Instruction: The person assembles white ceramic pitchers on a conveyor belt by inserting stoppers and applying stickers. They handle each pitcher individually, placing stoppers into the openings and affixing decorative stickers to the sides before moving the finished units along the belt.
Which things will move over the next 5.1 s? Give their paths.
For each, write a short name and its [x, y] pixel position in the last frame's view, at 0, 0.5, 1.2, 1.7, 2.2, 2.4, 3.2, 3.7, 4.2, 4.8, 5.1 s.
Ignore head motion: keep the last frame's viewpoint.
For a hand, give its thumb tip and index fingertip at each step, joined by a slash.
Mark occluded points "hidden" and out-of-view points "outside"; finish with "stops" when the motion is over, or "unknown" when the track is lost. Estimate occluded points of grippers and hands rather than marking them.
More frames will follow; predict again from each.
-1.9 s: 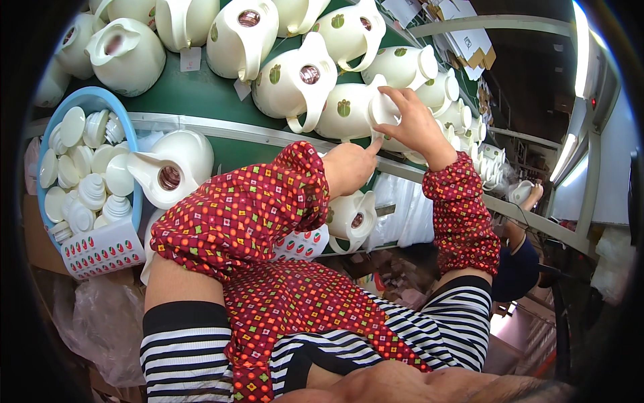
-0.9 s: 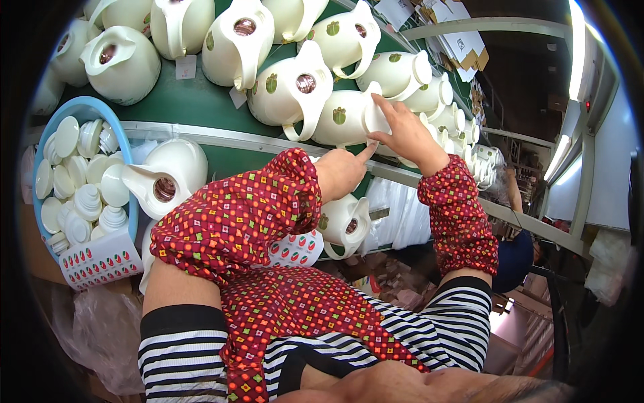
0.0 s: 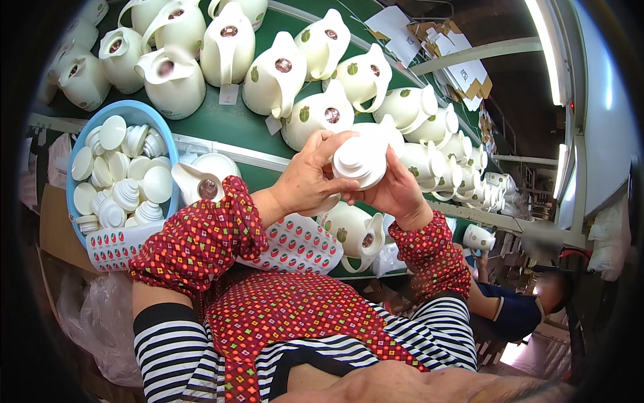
white screw stopper: [359, 162] [345, 113] [344, 115] [342, 117] [340, 116] [351, 109] hidden hidden hidden hidden hidden
white screw stopper: hidden hidden hidden hidden [301, 152] [322, 125] [386, 70] [386, 75] [388, 77] [388, 80] [389, 82]
left hand: [355, 187]/[355, 137] [319, 149]/[313, 101] [328, 144]/[319, 100] [329, 145]/[321, 101] [324, 125]/[314, 104] [325, 86]/[334, 91] [369, 140]/[363, 114] [369, 143]/[363, 122] [370, 150]/[365, 126] [389, 147]/[388, 126] [389, 151]/[384, 137]
right hand: [389, 146]/[350, 142] [348, 136]/[338, 96] [346, 131]/[347, 95] [338, 132]/[335, 94] [334, 99]/[360, 98] [340, 116]/[320, 124] [391, 92]/[381, 61] [385, 76]/[402, 67] [380, 72]/[400, 72] [397, 104]/[382, 77] [383, 87]/[396, 75]

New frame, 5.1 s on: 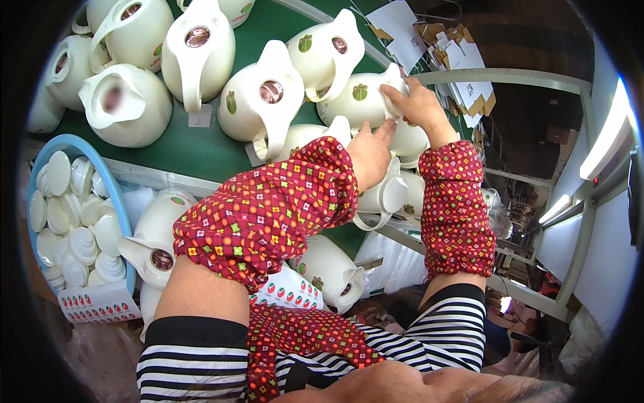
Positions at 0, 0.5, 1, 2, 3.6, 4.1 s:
white screw stopper: [397, 98] [401, 101] [403, 104] [401, 108] [415, 113] [415, 113]
white screw stopper: hidden hidden hidden hidden [264, 81] [313, 83]
left hand: [381, 171]/[377, 152] [380, 171]/[375, 159] [382, 177]/[377, 164] [383, 172]/[386, 161] [66, 182]/[59, 133] [63, 176]/[61, 142]
right hand: [385, 94]/[402, 78] [402, 120]/[392, 84] [394, 110]/[416, 87] [391, 101]/[419, 105] [261, 59]/[282, 52] [306, 88]/[320, 54]

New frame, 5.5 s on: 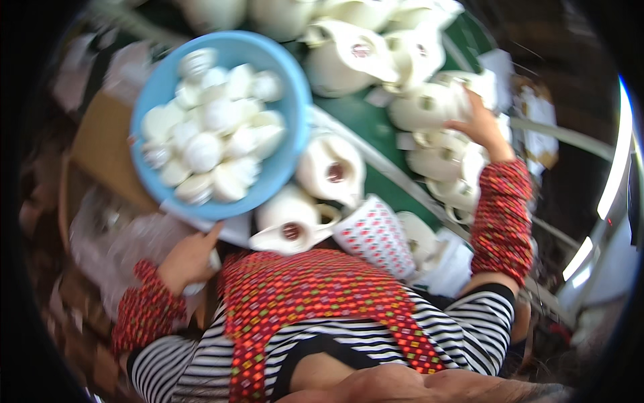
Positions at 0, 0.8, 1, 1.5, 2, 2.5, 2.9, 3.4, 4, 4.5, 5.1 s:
white screw stopper: [462, 104] [458, 109] [461, 115] [460, 112] [464, 116] [462, 116] [460, 114] [460, 115] [460, 119] [458, 120] [464, 121]
white screw stopper: hidden [188, 178] [208, 144] [417, 167] hidden hidden hidden hidden hidden hidden [458, 143]
white screw stopper: hidden [143, 216] [164, 181] hidden hidden hidden hidden hidden hidden hidden [417, 167]
sheet of red and green stickers: [209, 224] [209, 165] [224, 142] [221, 129] stops
left hand: [216, 269]/[220, 219] [182, 200]/[191, 150] [209, 167]/[228, 93] [406, 170]/[437, 144] [415, 148]/[450, 133] [412, 149]/[449, 136] [411, 153]/[447, 135] [412, 154]/[446, 136] [413, 152]/[448, 138] [411, 155]/[447, 139] [452, 155]/[474, 105]
right hand: [460, 125]/[453, 90] [443, 101]/[469, 101] [450, 117]/[468, 95] [451, 118]/[465, 95] [460, 129]/[465, 98] [453, 136]/[458, 100] [451, 128]/[461, 99] [456, 126]/[466, 103] [446, 116]/[465, 104] [441, 118]/[462, 103] [454, 150]/[460, 133]

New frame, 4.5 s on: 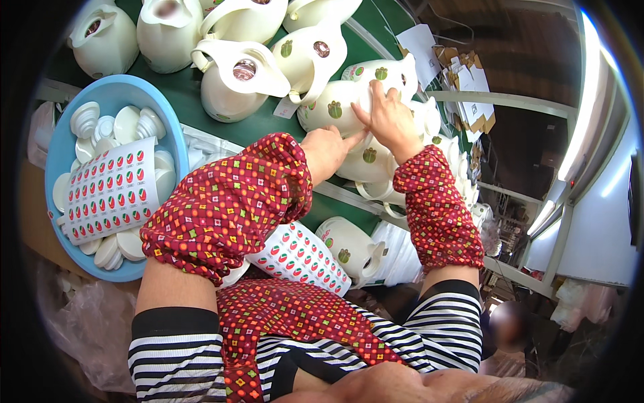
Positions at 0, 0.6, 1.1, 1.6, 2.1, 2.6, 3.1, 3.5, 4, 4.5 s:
white screw stopper: [372, 105] [381, 106] [390, 108] stops
white screw stopper: hidden [385, 130] [425, 79] [417, 78] stops
white screw stopper: hidden [329, 172] [348, 156] [363, 144] stops
left hand: [327, 155]/[365, 128] [369, 148]/[386, 84] [387, 131]/[392, 78] [367, 132]/[373, 98] [367, 133]/[374, 99] stops
right hand: [354, 107]/[376, 85] [370, 142]/[377, 119] [413, 93]/[422, 69] [412, 98]/[413, 68] [403, 79]/[414, 67] [417, 102]/[405, 80] [409, 96]/[410, 73] [415, 103]/[403, 84] [417, 102]/[408, 73] [405, 87]/[415, 78]

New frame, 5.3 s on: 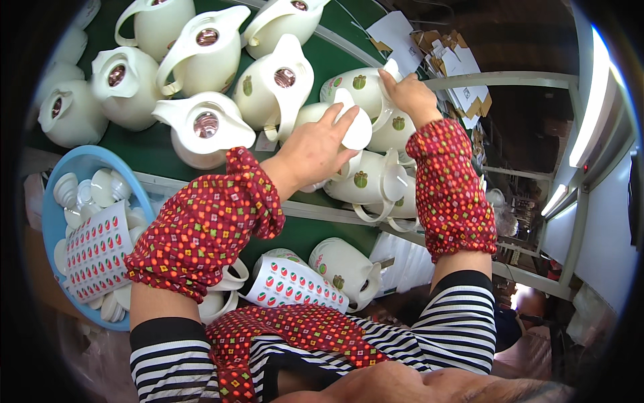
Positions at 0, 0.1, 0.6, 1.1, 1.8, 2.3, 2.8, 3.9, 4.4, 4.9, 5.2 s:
white screw stopper: [317, 184] [325, 185] [313, 208] [311, 82] [316, 74] [315, 78] [317, 74] [332, 70] stops
white screw stopper: hidden hidden hidden hidden hidden hidden hidden hidden [136, 154] [253, 102] [270, 103]
left hand: [352, 149]/[355, 109] [353, 138]/[352, 102] [332, 149]/[344, 135] [281, 111]/[268, 68] [286, 135]/[269, 92] [289, 135]/[270, 97] [289, 134]/[271, 96] [94, 187]/[88, 163] [125, 175]/[103, 180] [113, 186]/[112, 177] [128, 176]/[122, 164]
right hand: [381, 71]/[411, 83] [375, 72]/[399, 70] [320, 194]/[300, 203] [315, 116]/[308, 51] [311, 95]/[332, 52] [301, 96]/[321, 55] [325, 96]/[315, 55] [132, 182]/[124, 177] [156, 175]/[133, 153] [277, 113]/[243, 80] [279, 128]/[265, 80]

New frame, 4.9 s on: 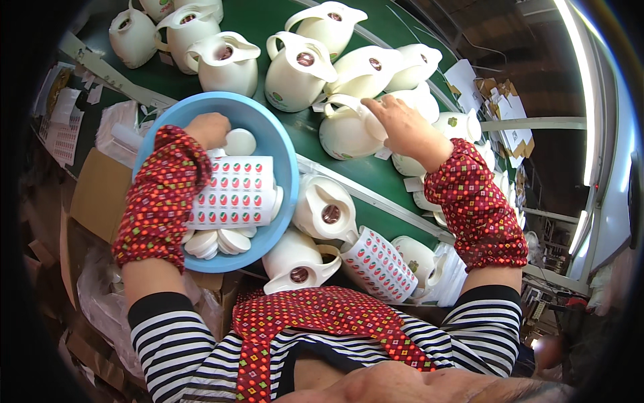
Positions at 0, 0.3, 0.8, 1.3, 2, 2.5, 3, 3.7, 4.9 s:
white screw stopper: [375, 122] [386, 126] [386, 131] [383, 135] [383, 134] [382, 135] [377, 132] hidden [391, 142]
white screw stopper: hidden hidden hidden [259, 123] [345, 157] [346, 157] [343, 158] [378, 134] [390, 72]
left hand: [222, 144]/[221, 137] [242, 141]/[238, 130] [234, 150]/[235, 131] [247, 134]/[245, 107] [333, 162]/[343, 143] [334, 161]/[344, 142] [333, 165]/[341, 144] [385, 134]/[363, 132] [353, 114]/[361, 88]
right hand: [390, 134]/[372, 104] [388, 145]/[385, 109] [384, 149]/[384, 113] [379, 153]/[376, 110] [385, 157]/[378, 116] [378, 151]/[376, 116] [361, 122]/[390, 117] [382, 163]/[378, 108] [385, 89]/[390, 55]

